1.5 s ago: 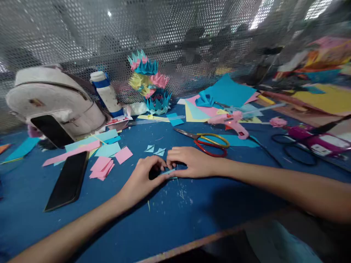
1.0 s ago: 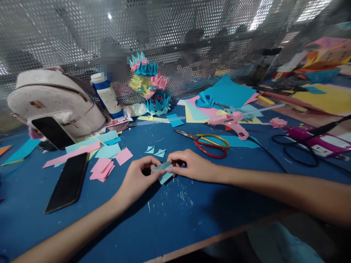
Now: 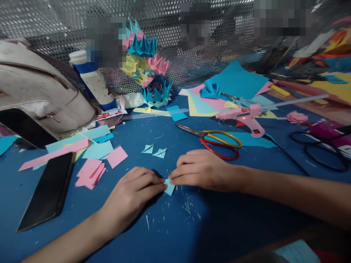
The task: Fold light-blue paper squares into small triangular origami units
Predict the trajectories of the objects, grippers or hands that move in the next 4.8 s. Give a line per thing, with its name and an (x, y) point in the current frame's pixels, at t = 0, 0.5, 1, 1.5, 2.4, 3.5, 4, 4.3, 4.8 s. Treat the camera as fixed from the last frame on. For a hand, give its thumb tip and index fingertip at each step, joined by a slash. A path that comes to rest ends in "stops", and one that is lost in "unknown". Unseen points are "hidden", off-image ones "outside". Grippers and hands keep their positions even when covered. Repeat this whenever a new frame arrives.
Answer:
left hand: (159, 191)/(172, 188) (153, 201)/(163, 189) (164, 186)/(162, 176) (161, 178)/(156, 184) (164, 178)/(164, 178) (164, 195)/(174, 191) (168, 221)/(175, 200) (166, 222)/(176, 200) (167, 223)/(178, 201)
right hand: (179, 181)/(170, 183) (184, 185)/(185, 181) (168, 180)/(173, 178) (173, 177)/(183, 179) (174, 175)/(172, 176) (182, 187)/(171, 185) (178, 196)/(167, 187) (165, 198)/(154, 188) (190, 183)/(194, 184)

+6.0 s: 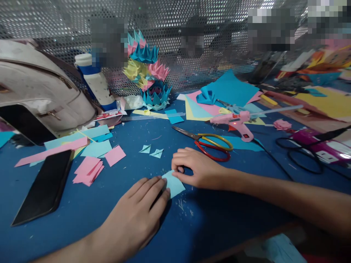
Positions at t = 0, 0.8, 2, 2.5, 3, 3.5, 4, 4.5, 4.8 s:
left hand: (157, 204)/(172, 192) (157, 203)/(171, 186) (162, 207)/(172, 187) (162, 209)/(172, 188) (161, 207)/(171, 186) (162, 204)/(172, 187) (162, 203)/(172, 185) (161, 202)/(174, 181) (159, 204)/(173, 180)
right hand: (173, 173)/(182, 175) (176, 177)/(171, 178) (174, 173)/(172, 175) (178, 178)/(171, 178) (177, 179)/(171, 180) (179, 177)/(171, 179) (179, 177)/(171, 180) (175, 180)/(169, 177) (181, 180)/(190, 180)

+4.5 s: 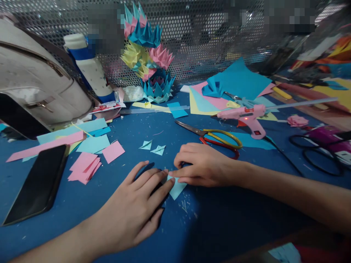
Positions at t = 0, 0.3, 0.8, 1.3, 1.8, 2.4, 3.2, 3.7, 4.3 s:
left hand: (163, 205)/(178, 182) (160, 206)/(176, 181) (160, 204)/(181, 184) (163, 209)/(183, 191) (163, 212)/(179, 198) (158, 202)/(178, 187) stops
right hand: (178, 182)/(172, 177) (186, 181)/(194, 180) (176, 179)/(179, 175) (181, 186)/(189, 177) (187, 192)/(188, 177) (178, 169)/(176, 173) (179, 170)/(179, 174) (181, 171)/(179, 175) (183, 177)/(178, 178)

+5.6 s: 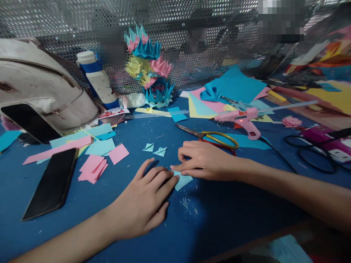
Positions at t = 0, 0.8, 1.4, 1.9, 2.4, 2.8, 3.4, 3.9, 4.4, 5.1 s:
light-blue origami paper square: (182, 180) (183, 181) (180, 182) (180, 182) (180, 181) (179, 181) (178, 180) (179, 181) (180, 184) (171, 186)
left hand: (166, 200)/(183, 179) (175, 185)/(177, 180) (174, 172)/(169, 178) (173, 176)/(171, 180) (173, 174)/(169, 178) (174, 174)/(169, 180) (163, 182)/(175, 174) (160, 194)/(175, 187) (159, 194)/(173, 187) (162, 179)/(169, 179)
right hand: (181, 172)/(173, 170) (182, 180)/(183, 172) (183, 178)/(180, 177) (181, 176)/(180, 174) (180, 173)/(176, 172) (179, 172)/(182, 174) (179, 173)/(178, 174) (179, 173)/(174, 171) (178, 182)/(179, 174) (181, 186)/(174, 183)

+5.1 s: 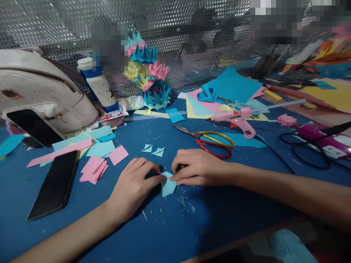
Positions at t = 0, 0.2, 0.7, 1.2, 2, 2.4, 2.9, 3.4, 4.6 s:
left hand: (159, 178)/(166, 178) (158, 187)/(167, 181) (152, 195)/(166, 184) (156, 197)/(170, 185) (154, 200)/(172, 183) (152, 198)/(172, 184) (155, 200)/(173, 188) (154, 195)/(173, 179) (156, 198)/(172, 181)
right hand: (177, 184)/(171, 182) (178, 186)/(172, 182) (178, 185)/(173, 181) (179, 184)/(174, 180) (180, 184)/(174, 182) (180, 185)/(174, 181) (178, 182)/(173, 180) (172, 183)/(173, 173) (173, 184)/(171, 173)

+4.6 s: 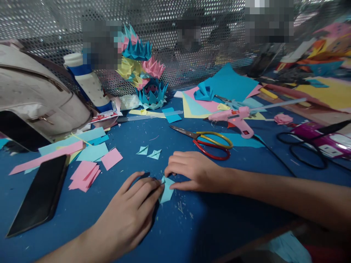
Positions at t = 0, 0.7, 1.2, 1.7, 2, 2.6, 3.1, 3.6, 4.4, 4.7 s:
light-blue origami paper square: (167, 189) (162, 174) (162, 178) (162, 177) (165, 180) (164, 187) (161, 187) (162, 188) (167, 197) (167, 198)
left hand: (152, 205)/(169, 187) (151, 171)/(158, 165) (161, 181)/(163, 165) (160, 179)/(158, 162) (160, 178)/(158, 174) (163, 181)/(157, 180) (163, 180)/(162, 173) (165, 181)/(162, 184) (161, 182)/(161, 188) (162, 182)/(158, 188)
right hand: (170, 189)/(168, 177) (170, 174)/(172, 175) (170, 172)/(173, 174) (170, 172)/(174, 174) (170, 175)/(175, 177) (169, 188)/(175, 182) (165, 193)/(172, 183) (163, 195)/(170, 185) (167, 185)/(169, 182) (169, 183)/(173, 185)

